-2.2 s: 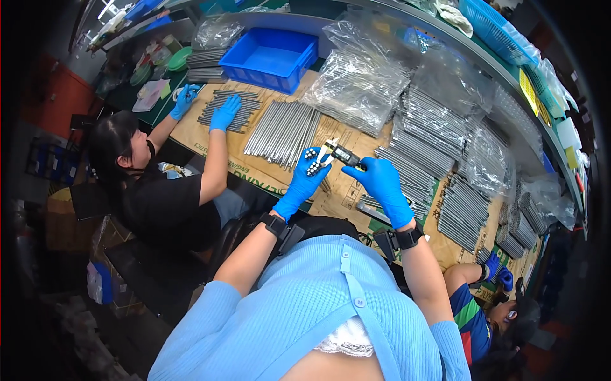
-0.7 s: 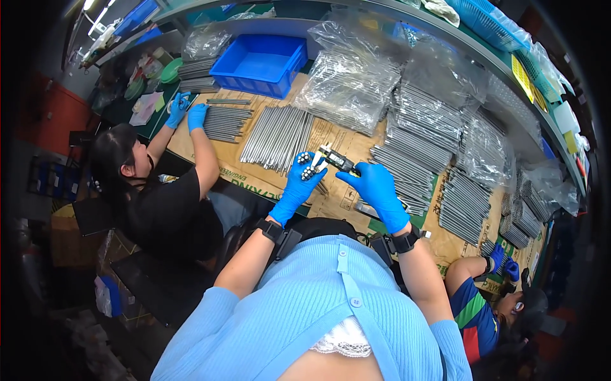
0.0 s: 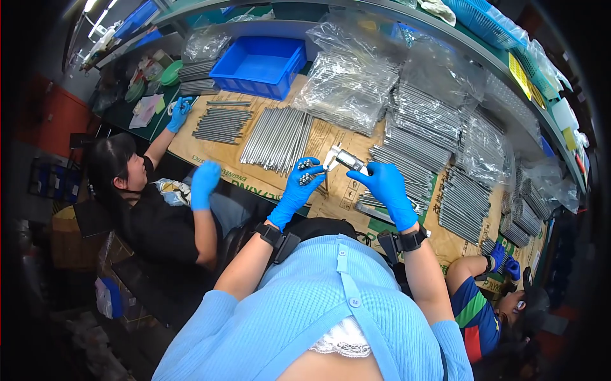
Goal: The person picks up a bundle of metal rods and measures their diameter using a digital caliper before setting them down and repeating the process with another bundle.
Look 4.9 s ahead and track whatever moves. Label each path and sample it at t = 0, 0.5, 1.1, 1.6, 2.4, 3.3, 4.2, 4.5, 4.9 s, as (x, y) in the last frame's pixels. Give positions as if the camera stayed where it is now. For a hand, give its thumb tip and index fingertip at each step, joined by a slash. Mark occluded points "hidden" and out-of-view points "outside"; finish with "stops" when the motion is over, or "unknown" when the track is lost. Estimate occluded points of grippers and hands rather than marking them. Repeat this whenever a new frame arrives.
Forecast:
digital caliper: (347, 160) (357, 139) (343, 153) (338, 162) (358, 150) (333, 169) (338, 146) (384, 142) (456, 226)
bundle of metal rods: (307, 175) (305, 183) (313, 170) (309, 170) (300, 186) (307, 174) (304, 180) (320, 156) (365, 182)
left hand: (324, 179)/(325, 169) (318, 185)/(326, 175) (324, 174)/(328, 158) (322, 174)/(320, 156) (316, 190)/(319, 171) (322, 178)/(318, 156) (318, 183)/(322, 167) (334, 163)/(340, 155) (388, 189)/(389, 188)
right hand: (348, 177)/(369, 181) (356, 154)/(378, 160) (342, 168)/(361, 172) (338, 177)/(357, 179) (358, 168)/(379, 172) (333, 184)/(355, 186) (340, 161)/(359, 161) (383, 155)/(391, 165) (452, 235)/(446, 247)

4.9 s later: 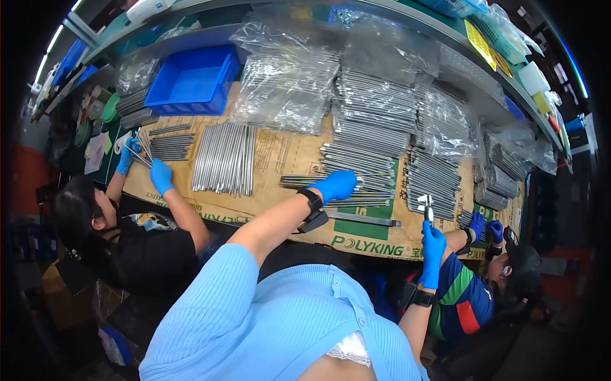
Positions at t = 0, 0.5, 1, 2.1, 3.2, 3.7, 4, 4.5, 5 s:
digital caliper: (429, 211) (422, 237) (403, 202) (283, 165) (266, 168) (273, 167) (275, 169) (281, 162) (276, 161)
bundle of metal rods: (325, 182) (358, 171) hidden hidden hidden hidden hidden hidden hidden
small bundle of metal rods: hidden hidden (347, 171) (261, 184) (259, 203) (260, 200) (259, 201) (256, 214) (253, 192)
left hand: (350, 185)/(352, 183) (384, 186)/(384, 187) (356, 178)/(367, 166) (270, 178)/(272, 170) (268, 195)/(267, 180) (271, 190)/(272, 175) (272, 192)/(275, 177) (270, 205)/(270, 186) (268, 188)/(265, 172)
right hand: (426, 221)/(422, 234) (418, 246)/(415, 258) (401, 210)/(404, 223) (286, 183)/(306, 177) (274, 183)/(297, 176) (280, 180)/(303, 176) (282, 182)/(307, 178) (286, 178)/(310, 173) (278, 176)/(299, 171)

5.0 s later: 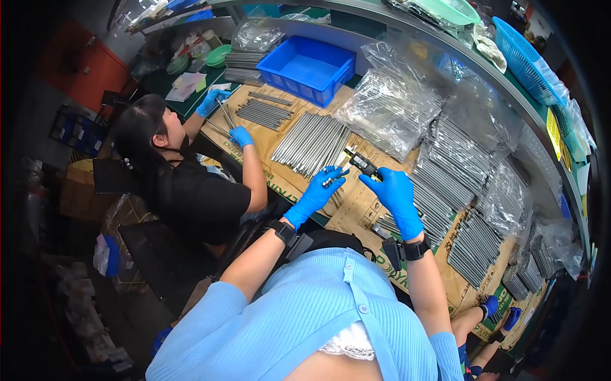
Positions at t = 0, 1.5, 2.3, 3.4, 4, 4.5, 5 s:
digital caliper: (363, 164) (360, 172) (370, 173) (360, 182) (374, 178) (388, 181) (418, 240)
small bundle of metal rods: (329, 182) (328, 181) (325, 180) (341, 174) (322, 189) (346, 189) (421, 194)
left hand: (345, 184)/(347, 171) (342, 183)/(341, 170) (341, 199)/(344, 177) (352, 186)/(351, 164) (337, 207)/(342, 186) (353, 193)/(356, 185) (425, 207)/(425, 206)
right hand: (360, 177)/(377, 181) (356, 187)/(373, 187) (371, 191)/(389, 196) (361, 198)/(377, 203) (373, 193)/(393, 198) (379, 193)/(391, 199) (411, 249)/(418, 257)

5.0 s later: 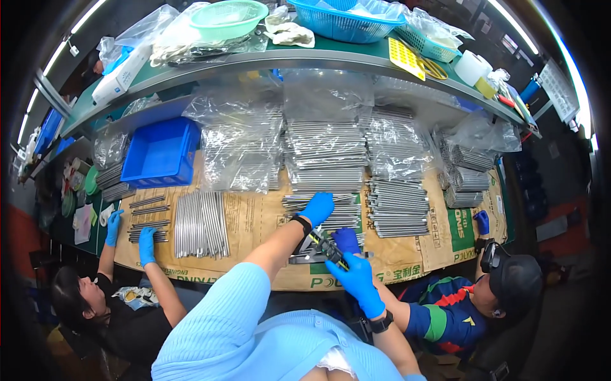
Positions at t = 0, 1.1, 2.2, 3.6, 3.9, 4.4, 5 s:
digital caliper: (330, 251) (302, 240) (291, 232) (254, 212) (269, 199) (264, 215) (268, 215)
bundle of metal rods: hidden (217, 221) (226, 224) (249, 243) (238, 233) (242, 238) (242, 243)
left hand: (328, 207)/(328, 206) (228, 224)/(207, 223) (234, 238)/(232, 238) (258, 241)/(259, 231) (246, 230)/(247, 219) (251, 234)/(251, 227) (250, 238)/(249, 229)
right hand: (328, 263)/(341, 262) (306, 255)/(315, 251) (293, 245)/(301, 245) (258, 230)/(260, 219) (270, 213)/(279, 202) (270, 229)/(286, 219) (274, 229)/(289, 219)

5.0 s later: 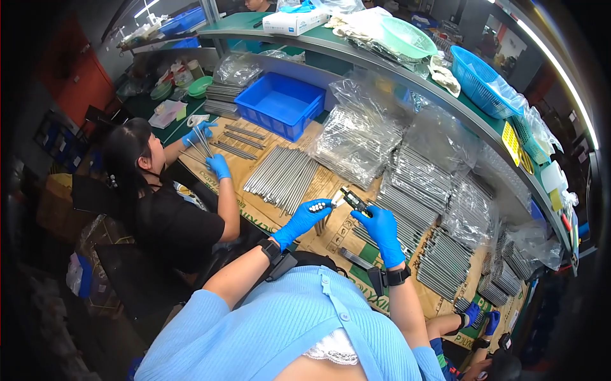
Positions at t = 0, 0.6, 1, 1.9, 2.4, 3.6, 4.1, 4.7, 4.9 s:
digital caliper: (354, 201) (353, 203) (358, 198) (342, 198) (352, 198) (343, 200) (353, 192) (337, 188) (338, 197)
bundle of metal rods: (319, 210) (318, 208) (311, 220) (316, 208) (308, 218) (318, 206) (308, 212) (309, 205) (313, 205)
left hand: (328, 210)/(331, 202) (330, 209)/(332, 201) (322, 222)/(329, 213) (327, 206)/(326, 197) (318, 218)/(325, 205) (325, 208)/(326, 187) (317, 214)/(322, 201) (318, 208)/(320, 196) (323, 207)/(324, 193)
right hand: (353, 214)/(366, 215) (351, 215)/(364, 216) (356, 212)/(370, 213) (341, 210)/(357, 215) (351, 212)/(368, 216) (341, 212)/(356, 218) (351, 204)/(367, 209) (336, 200)/(351, 204) (338, 211)/(352, 213)

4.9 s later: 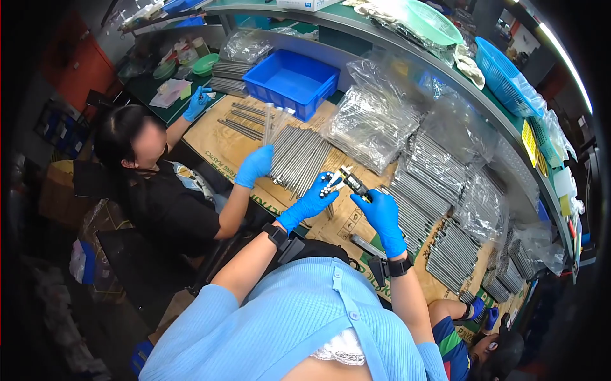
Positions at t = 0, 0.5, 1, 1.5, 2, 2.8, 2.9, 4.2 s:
digital caliper: (353, 183) (353, 185) (355, 188) (369, 180) (354, 183) (366, 182) (366, 181) (365, 187)
bundle of metal rods: (327, 190) (324, 191) (327, 193) (313, 201) (321, 192) (310, 200) (309, 201) (315, 199)
left hand: (337, 193)/(338, 178) (338, 194)/(334, 181) (341, 196)/(338, 178) (325, 203)/(330, 185) (331, 195)/(333, 182) (322, 203)/(328, 185) (322, 205)/(328, 189) (326, 206)/(332, 191)
right hand: (353, 197)/(367, 200) (353, 200)/(368, 203) (354, 202)/(370, 211) (367, 193)/(382, 199) (351, 195)/(367, 202) (363, 196)/(381, 204) (363, 194)/(381, 202) (361, 202)/(379, 209)

